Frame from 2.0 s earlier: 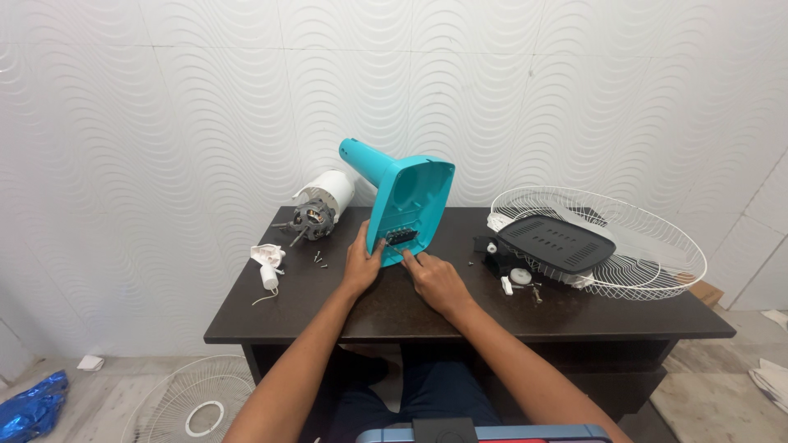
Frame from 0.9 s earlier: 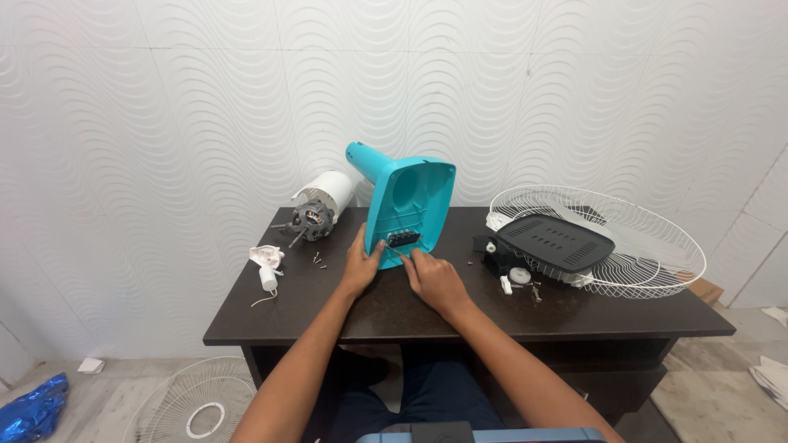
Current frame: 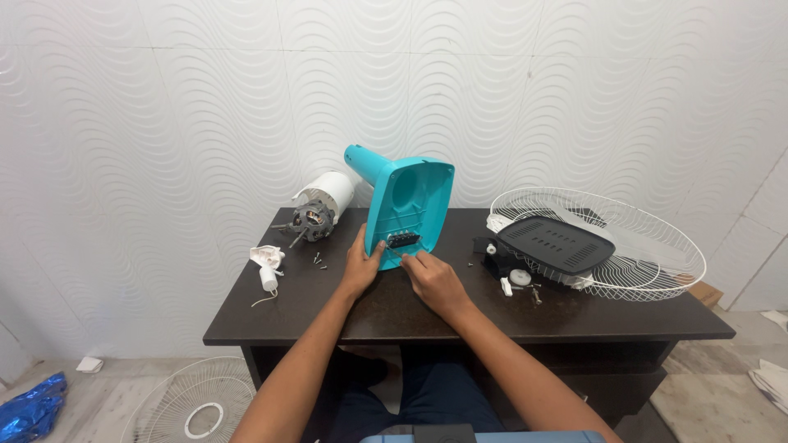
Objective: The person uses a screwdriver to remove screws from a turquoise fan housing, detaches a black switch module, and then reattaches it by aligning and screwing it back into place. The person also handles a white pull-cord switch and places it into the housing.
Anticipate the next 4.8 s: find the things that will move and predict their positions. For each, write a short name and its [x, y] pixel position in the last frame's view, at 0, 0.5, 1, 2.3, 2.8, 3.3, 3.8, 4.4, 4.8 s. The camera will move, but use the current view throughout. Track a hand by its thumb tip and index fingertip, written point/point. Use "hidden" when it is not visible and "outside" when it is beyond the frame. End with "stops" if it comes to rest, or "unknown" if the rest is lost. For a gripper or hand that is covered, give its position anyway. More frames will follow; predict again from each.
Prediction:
right hand: [402, 267]/[405, 261] [407, 260]/[418, 264] [402, 265]/[408, 262] [404, 263]/[413, 263] [406, 263]/[407, 257] [407, 257]/[419, 264] [404, 265]/[406, 257] [410, 260]/[417, 249] [413, 257]/[422, 263]

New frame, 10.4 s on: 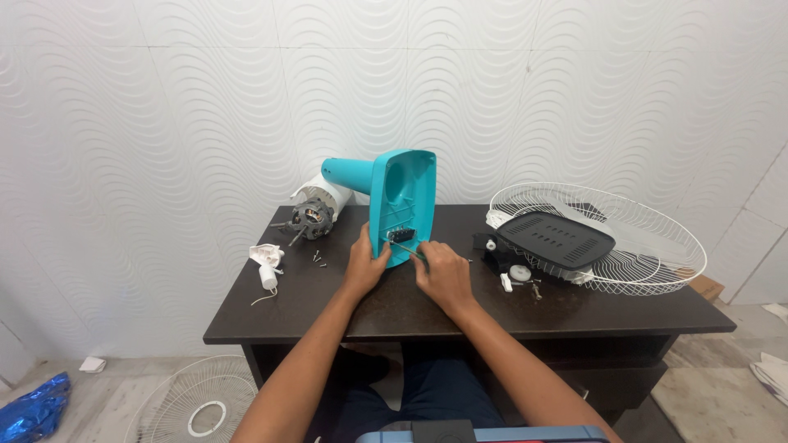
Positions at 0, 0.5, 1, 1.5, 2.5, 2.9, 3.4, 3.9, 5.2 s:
turquoise fan housing: [399, 204] [405, 205] [416, 207] [422, 208] [413, 208] stops
screwdriver: [411, 252] [414, 253] [415, 257] [414, 259] [464, 243] [470, 246] [466, 244] [411, 259] [415, 251]
left hand: [388, 243]/[378, 219] [391, 244]/[381, 221] [400, 248]/[390, 221] [400, 254]/[394, 222] [398, 247]/[389, 222] [398, 247]/[389, 222] [397, 248]/[388, 224] [394, 248]/[386, 224] [384, 250]/[380, 231]
right hand: [413, 256]/[421, 256] [427, 258]/[426, 251] [407, 255]/[411, 244] [409, 259]/[410, 247] [460, 251]/[467, 251] [469, 261]/[476, 262] [462, 256]/[470, 255] [417, 265]/[414, 231] [425, 254]/[421, 235]

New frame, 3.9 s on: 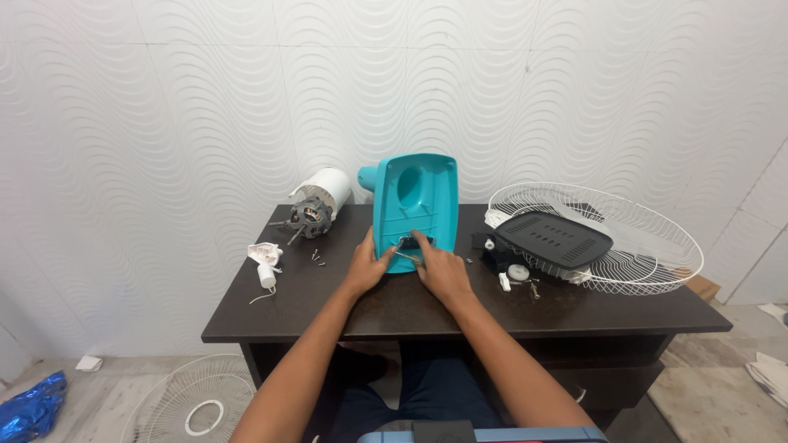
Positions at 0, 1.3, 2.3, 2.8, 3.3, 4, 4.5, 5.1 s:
screwdriver: [411, 258] [416, 250] [418, 254] [423, 252] stops
left hand: [394, 248]/[386, 223] [384, 249]/[380, 230] [412, 258]/[407, 225] stops
right hand: [418, 265]/[415, 230] [426, 254]/[422, 234] [425, 250]/[424, 239] [423, 255]/[433, 225] [421, 255]/[425, 222] [420, 253]/[426, 229] [418, 256]/[418, 226] [421, 255]/[419, 229]

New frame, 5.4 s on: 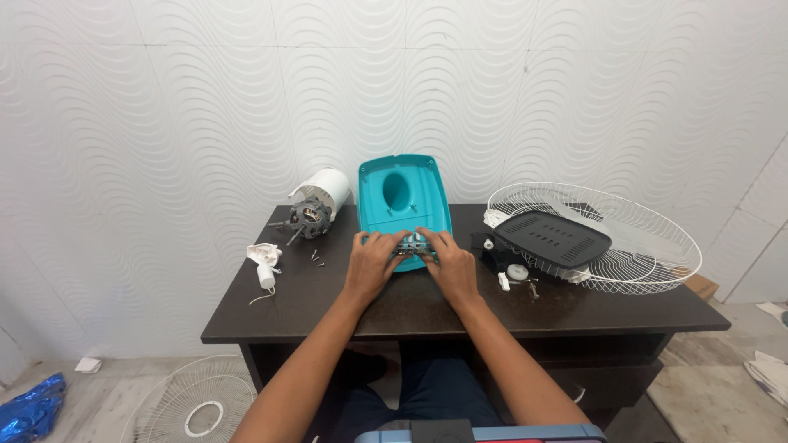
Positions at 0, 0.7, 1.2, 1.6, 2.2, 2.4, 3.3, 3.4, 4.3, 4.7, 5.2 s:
right hand: [421, 256]/[418, 228] [421, 254]/[420, 233] [420, 254]/[429, 218] [421, 255]/[430, 219] [421, 255]/[431, 218] [421, 256]/[431, 218] [422, 256]/[431, 218] [422, 256]/[429, 218] [420, 257]/[427, 221] [420, 255]/[424, 229] [418, 255]/[424, 229]

